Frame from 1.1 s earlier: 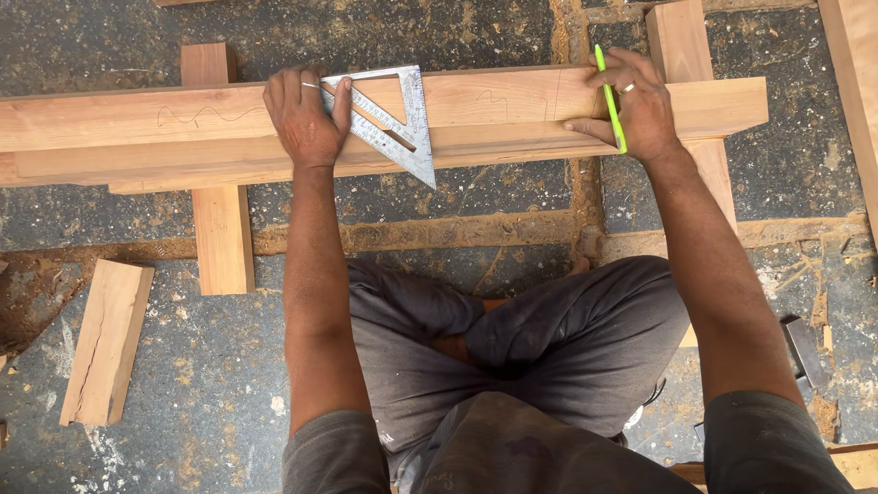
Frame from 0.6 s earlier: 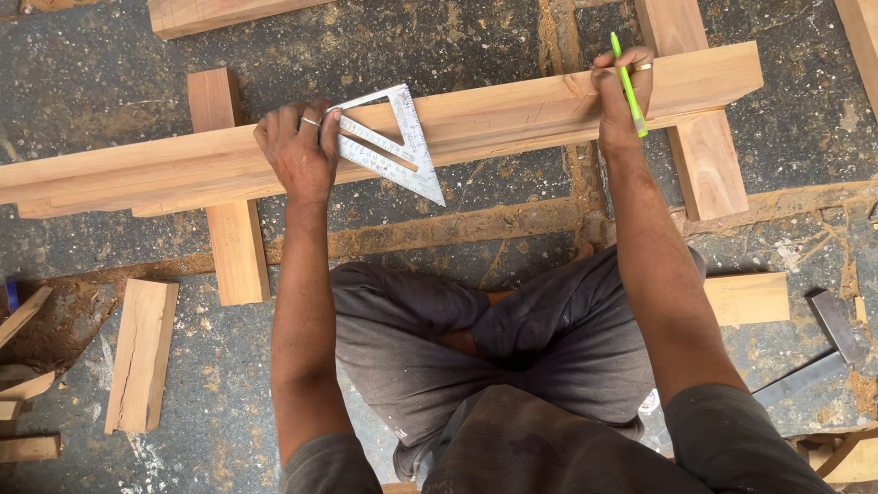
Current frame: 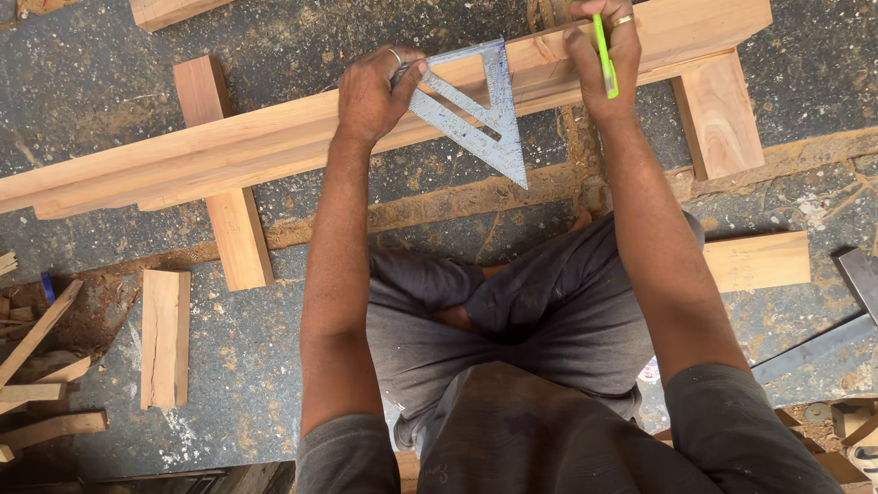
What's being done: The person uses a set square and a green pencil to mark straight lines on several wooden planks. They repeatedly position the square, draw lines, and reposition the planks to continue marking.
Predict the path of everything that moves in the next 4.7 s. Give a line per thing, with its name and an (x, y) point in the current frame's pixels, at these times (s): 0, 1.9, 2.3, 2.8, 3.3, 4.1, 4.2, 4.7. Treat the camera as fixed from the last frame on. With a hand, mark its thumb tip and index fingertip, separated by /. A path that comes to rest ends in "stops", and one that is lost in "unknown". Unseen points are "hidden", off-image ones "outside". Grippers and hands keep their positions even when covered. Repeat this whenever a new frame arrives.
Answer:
metal triangular set square: (480, 107) (517, 69) (513, 75) (485, 111) (517, 110) stops
green pencil: (605, 56) (585, 27) (583, 30) (637, 47) (617, 40) (600, 51) (598, 57) (603, 64)
long wooden plank: (364, 103) (382, 97) stops
left hand: (426, 65)/(421, 61) (466, 26)/(459, 10) (458, 33)/(451, 20) (428, 67)/(421, 58) (459, 64)/(450, 57) stops
right hand: (578, 29)/(588, 13) (598, 24)/(584, 25) (581, 29)/(572, 34) (609, 43)/(595, 41) (606, 42)/(582, 47) (580, 46)/(568, 37) (575, 51)/(565, 46) (586, 55)/(574, 55)

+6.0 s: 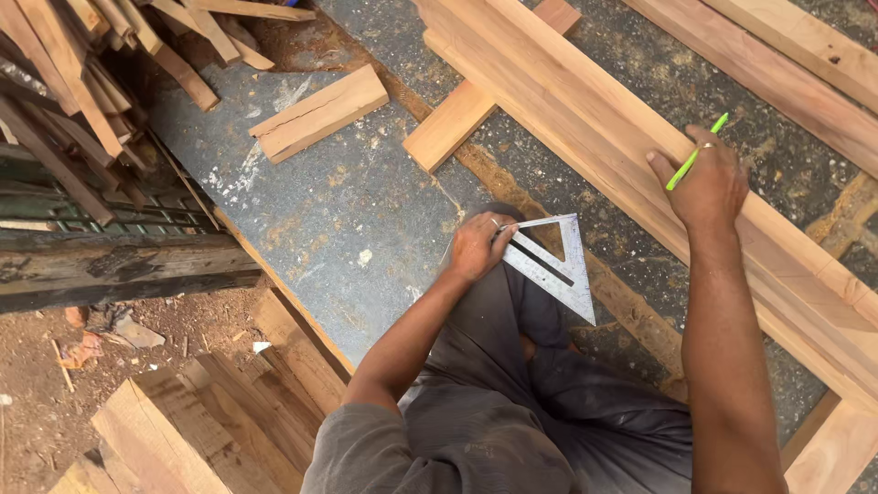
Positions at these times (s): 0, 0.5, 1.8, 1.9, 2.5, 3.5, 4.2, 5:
metal triangular set square: (556, 259) (540, 260) (582, 234) (583, 195) (535, 99) (577, 75) (572, 74) (572, 81)
green pencil: (697, 152) (740, 199) outside (857, 258) (679, 156) (624, 139) (628, 136) (562, 35)
long wooden plank: (624, 121) (604, 116) (653, 149) (639, 148) (567, 120) (526, 79) (527, 79) (469, 69)
left hand: (513, 230)/(510, 227) (497, 231)/(494, 228) (514, 234)/(519, 228) (520, 222)/(526, 212) (542, 144)/(555, 149) (557, 111)/(572, 121) stops
right hand: (651, 159)/(694, 132) (698, 205)/(734, 179) (842, 292)/outside (791, 253)/(847, 226) (650, 150)/(664, 135) (605, 152)/(603, 140) (606, 150)/(609, 140) (545, 49)/(555, 52)

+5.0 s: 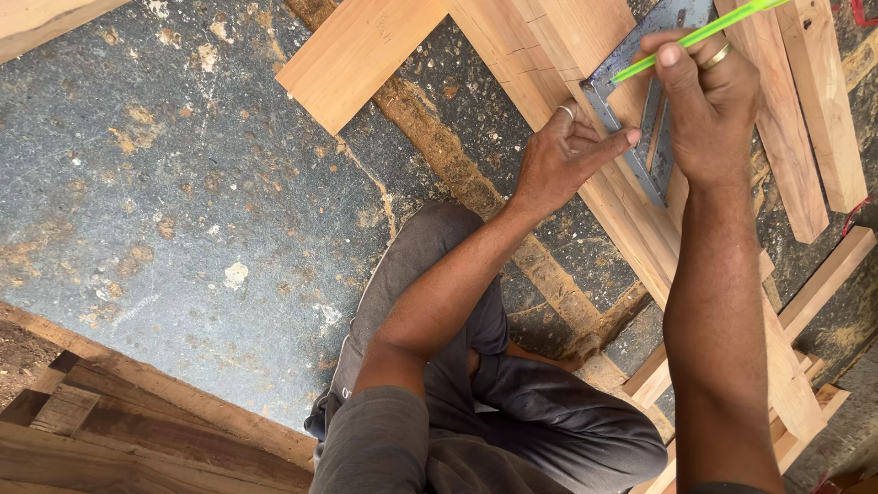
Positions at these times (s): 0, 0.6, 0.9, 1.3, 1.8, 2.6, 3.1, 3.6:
metal triangular set square: (642, 85) (635, 81) (627, 101) (634, 83) (656, 78) stops
green pencil: (700, 37) (673, 17) (660, 23) (675, 15) (744, 73) (734, 79) (740, 82) (744, 74)
right hand: (669, 49)/(656, 45) (647, 25)/(646, 17) (630, 37)/(631, 34) (658, 28)/(655, 26) (705, 63)/(724, 53) (693, 60)/(726, 59) (697, 63)/(730, 62) (716, 53)/(735, 48)

